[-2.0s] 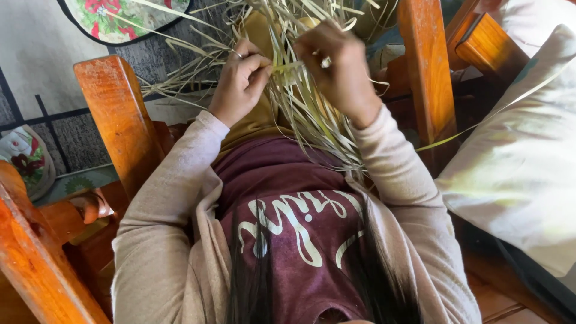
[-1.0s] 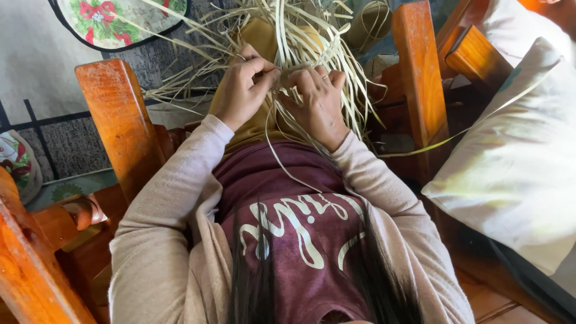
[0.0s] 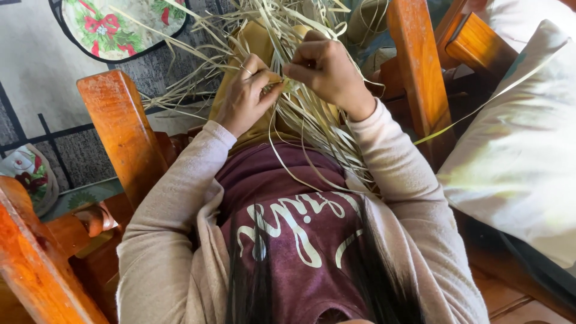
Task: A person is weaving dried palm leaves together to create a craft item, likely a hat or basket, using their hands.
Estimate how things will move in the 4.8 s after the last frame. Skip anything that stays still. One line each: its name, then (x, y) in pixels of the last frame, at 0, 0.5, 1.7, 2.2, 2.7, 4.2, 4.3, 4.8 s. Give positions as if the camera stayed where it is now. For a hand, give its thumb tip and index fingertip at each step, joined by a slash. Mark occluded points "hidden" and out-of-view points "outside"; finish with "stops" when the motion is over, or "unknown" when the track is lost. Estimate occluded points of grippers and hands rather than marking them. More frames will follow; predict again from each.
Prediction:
partly woven bunch of dried palm strips: (290, 86) (289, 85) (296, 84) (293, 82) (295, 86) (299, 86) (302, 83) (295, 76)
left hand: (284, 87)/(273, 82) (281, 80)/(280, 84) (282, 77)/(276, 82) (286, 83)/(278, 86) (291, 83)/(286, 86) (297, 87)/(285, 86) (298, 81)/(289, 89) (288, 77)/(290, 84)
right hand: (284, 70)/(305, 79) (277, 60)/(276, 68) (289, 95)/(285, 99) (292, 91)/(288, 94) (292, 63)/(306, 54) (301, 73)/(295, 70) (310, 62)/(316, 66) (295, 73)/(310, 72)

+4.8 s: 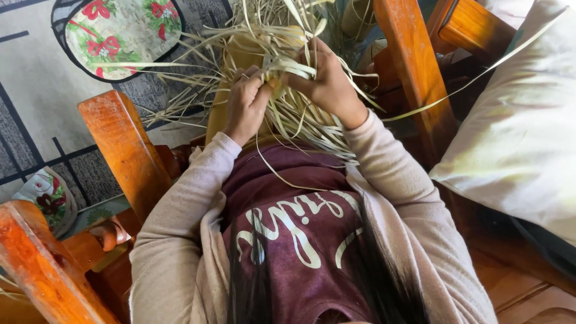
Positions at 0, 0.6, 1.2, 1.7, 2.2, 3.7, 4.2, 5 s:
left hand: (275, 81)/(278, 88) (281, 84)/(274, 90) (286, 83)/(277, 90) (295, 89)/(280, 96) (291, 91)/(286, 71) (284, 85)/(287, 74) (285, 86)/(287, 86) (291, 90)/(289, 81)
right hand: (280, 76)/(295, 74) (285, 102)/(303, 108) (292, 105)/(300, 107) (291, 83)/(293, 93) (292, 79)/(312, 83) (301, 94)/(309, 94) (296, 81)/(295, 85) (288, 91)/(299, 83)

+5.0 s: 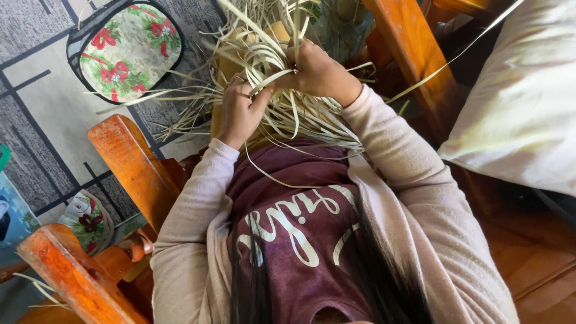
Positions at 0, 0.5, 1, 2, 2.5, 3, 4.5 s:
partly woven bunch of dried palm strips: (272, 76) (275, 77) (274, 77) (264, 75) (259, 59) (262, 80) (254, 78)
left hand: (274, 87)/(272, 78) (273, 89)/(268, 90) (266, 84)/(254, 82) (272, 80)/(260, 68) (252, 40)/(254, 39) (255, 39)/(258, 56) (231, 72)/(231, 76)
right hand: (271, 89)/(280, 79) (274, 81)/(291, 77) (274, 88)/(273, 75) (268, 84)/(268, 69) (269, 95)/(275, 81) outside (255, 57)/(252, 57)

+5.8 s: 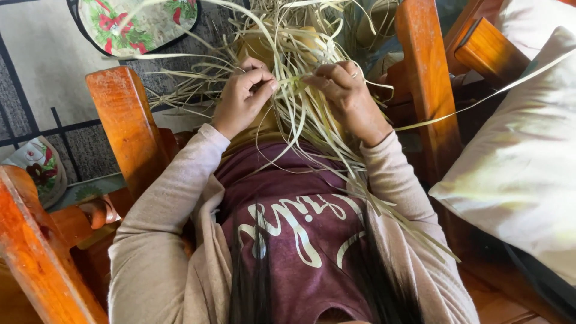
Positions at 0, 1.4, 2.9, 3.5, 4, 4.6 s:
partly woven bunch of dried palm strips: (291, 88) (300, 87) (307, 92) (302, 91) (301, 88) (293, 90)
left hand: (278, 85)/(277, 89) (284, 90)/(281, 98) (302, 97)/(293, 92) (299, 95)/(289, 101) (290, 88)/(281, 98) (289, 86)/(288, 92)
right hand: (317, 86)/(305, 74) (290, 115)/(287, 108) (326, 65)/(316, 67) (292, 54)/(298, 61) (288, 128)/(283, 129) (294, 90)/(296, 88)

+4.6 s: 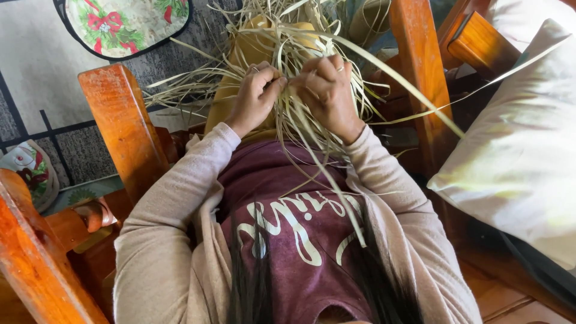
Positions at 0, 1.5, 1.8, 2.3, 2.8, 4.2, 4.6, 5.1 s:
partly woven bunch of dried palm strips: (290, 85) (291, 84) (288, 84) (295, 85) (288, 85) (289, 91) (306, 90) (291, 94)
left hand: (286, 80)/(285, 87) (277, 77)/(280, 84) (283, 78)/(287, 85) (293, 86)/(287, 96) (283, 80)/(289, 87) (291, 79)/(288, 86) (299, 82)/(295, 83) (295, 82)/(297, 86)
right hand: (292, 84)/(294, 82) (309, 89)/(305, 68) (299, 96)/(295, 88) (301, 53)/(306, 65) (291, 86)/(305, 63) (297, 81)/(304, 80) (360, 92)/(360, 78) (303, 101)/(306, 92)

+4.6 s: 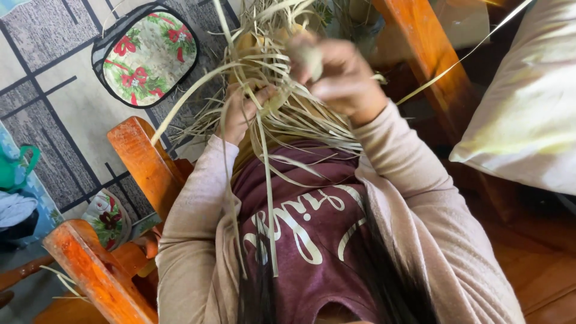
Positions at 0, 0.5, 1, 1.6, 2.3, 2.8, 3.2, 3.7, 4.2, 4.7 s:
partly woven bunch of dried palm strips: (274, 97) (268, 103) (277, 89) (276, 82) (276, 75) (271, 91) (271, 85) (273, 92) (276, 95) (274, 86)
left hand: (275, 89)/(274, 91) (271, 90)/(274, 93) (279, 92)/(273, 101) (279, 84)/(279, 92) (276, 64)/(267, 70) (239, 49)/(254, 42) (244, 92)/(250, 100) (251, 97)/(254, 102) (257, 97)/(257, 105) (253, 91)/(246, 109)
right hand: (309, 89)/(303, 76) (280, 107)/(280, 98) (268, 65)/(281, 61) (252, 140)/(261, 118) (333, 159)/(313, 146) (344, 64)/(348, 62) (265, 60)/(270, 70) (272, 89)/(275, 88) (276, 91)/(284, 88) (295, 81)/(307, 81)

